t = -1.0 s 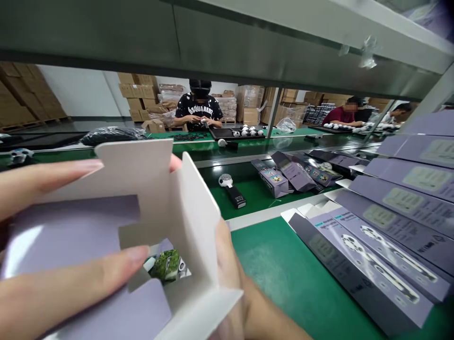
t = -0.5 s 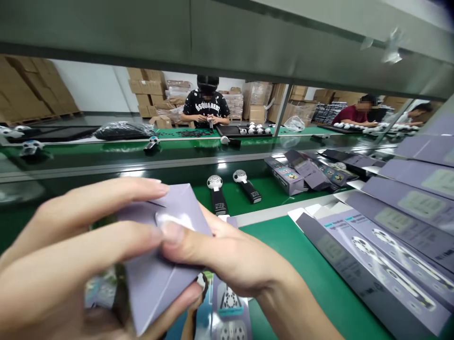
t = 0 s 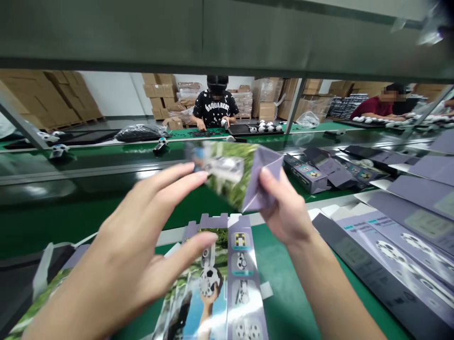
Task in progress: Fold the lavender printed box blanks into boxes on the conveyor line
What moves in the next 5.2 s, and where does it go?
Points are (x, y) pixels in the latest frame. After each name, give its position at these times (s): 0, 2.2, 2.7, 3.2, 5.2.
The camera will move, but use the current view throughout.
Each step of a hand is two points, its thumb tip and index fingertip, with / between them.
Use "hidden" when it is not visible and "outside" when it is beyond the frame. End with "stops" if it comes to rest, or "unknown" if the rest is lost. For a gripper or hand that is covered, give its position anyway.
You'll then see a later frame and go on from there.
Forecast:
lavender printed box: (234, 175) (297, 164) stops
lavender printed box: (213, 283) (167, 239) (177, 245) (230, 189) (321, 189)
right hand: (255, 170)/(253, 155) (240, 173)/(187, 166) (177, 227)/(168, 219) (270, 175)/(254, 170) unknown

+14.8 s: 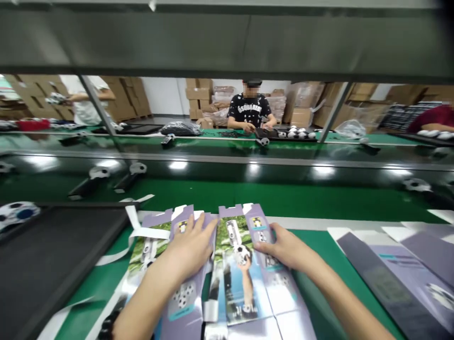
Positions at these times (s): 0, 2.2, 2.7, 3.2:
lavender printed box: (247, 269) (250, 213) (255, 200) (265, 180)
strapped stack of lavender box blanks: (167, 269) (163, 216) stops
left hand: (209, 248)/(214, 221) (268, 238)/(262, 194) unknown
right hand: (253, 245)/(263, 232) (272, 187)/(232, 178) (260, 201)/(254, 157) (282, 201)/(271, 151)

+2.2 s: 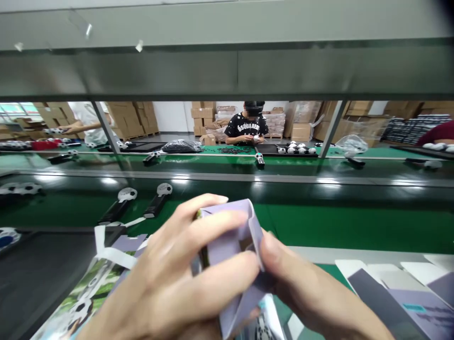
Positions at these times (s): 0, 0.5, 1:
lavender printed box: (228, 264) (236, 247) (247, 220)
right hand: (248, 239)/(213, 215) (238, 253)/(239, 188) (271, 245)/(253, 186)

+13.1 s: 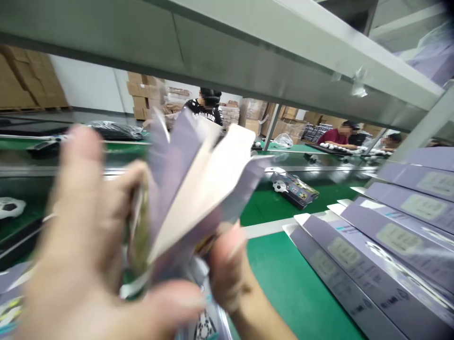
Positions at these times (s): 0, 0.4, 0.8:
lavender printed box: (195, 203) (183, 236) (175, 235)
right hand: (222, 216)/(185, 177) (262, 263)/(180, 188) (208, 236)/(178, 177)

